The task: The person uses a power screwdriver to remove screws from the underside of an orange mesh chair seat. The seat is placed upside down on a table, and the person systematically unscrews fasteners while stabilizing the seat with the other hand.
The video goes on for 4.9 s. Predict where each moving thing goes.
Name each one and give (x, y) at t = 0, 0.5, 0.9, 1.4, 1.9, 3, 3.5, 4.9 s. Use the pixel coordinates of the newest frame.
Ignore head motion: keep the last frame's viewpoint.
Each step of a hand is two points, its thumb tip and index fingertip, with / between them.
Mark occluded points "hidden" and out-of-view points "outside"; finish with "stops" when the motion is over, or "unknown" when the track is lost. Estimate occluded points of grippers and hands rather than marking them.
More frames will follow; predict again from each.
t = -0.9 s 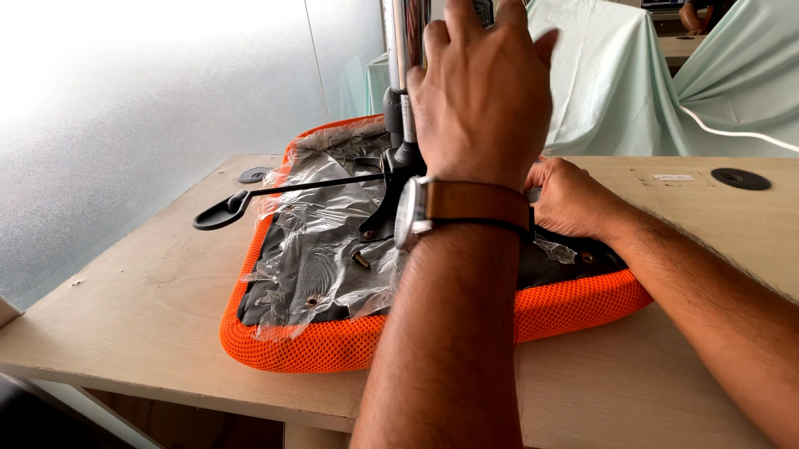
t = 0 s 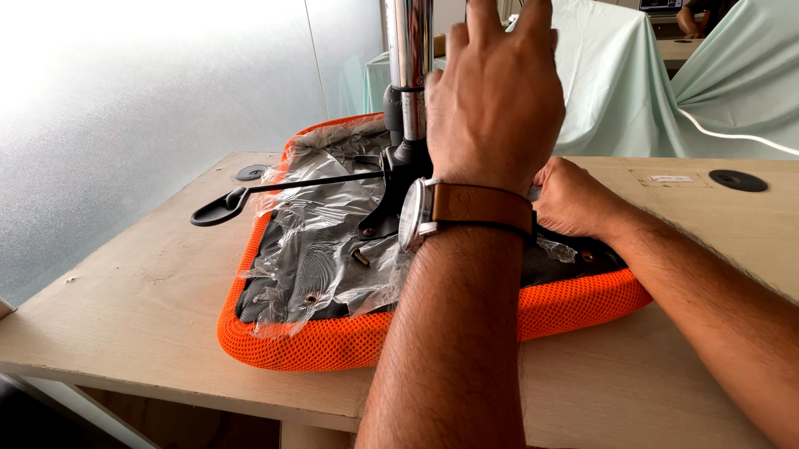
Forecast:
dark-handled screwdriver: (509, 15) (490, 13) (476, 12) (470, 9) hidden (476, 8) stops
left hand: (539, 47)/(538, 2) (566, 46)/(541, 2) (565, 31)/(520, 27) (564, 32)/(539, 14) (552, 45)/(548, 7) (563, 55)/(540, 17) (569, 40)/(539, 26) (557, 46)/(535, 23)
right hand: (505, 218)/(509, 207) (496, 209)/(492, 166) (497, 217)/(497, 170) (500, 207)/(509, 189) (500, 210)/(514, 202) (499, 214)/(506, 194) (496, 204)/(501, 171) (502, 214)/(512, 201)

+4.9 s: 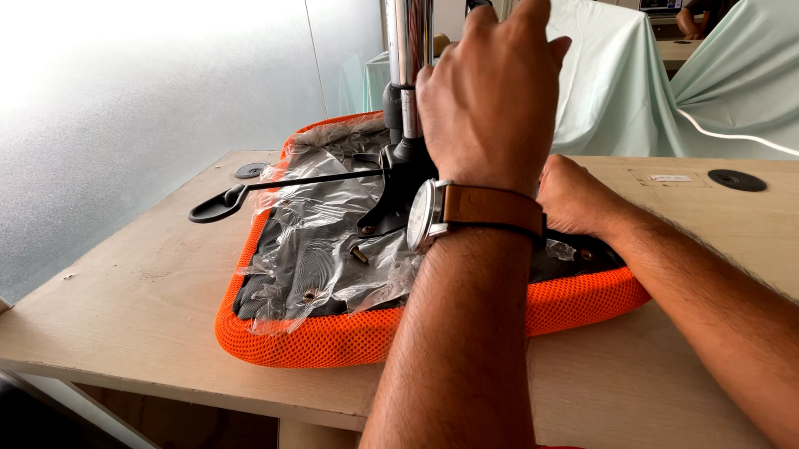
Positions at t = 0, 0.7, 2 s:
dark-handled screwdriver: (481, 9) (525, 4) hidden
left hand: (555, 46)/(534, 23) (551, 45)/outside (568, 54)/(529, 1)

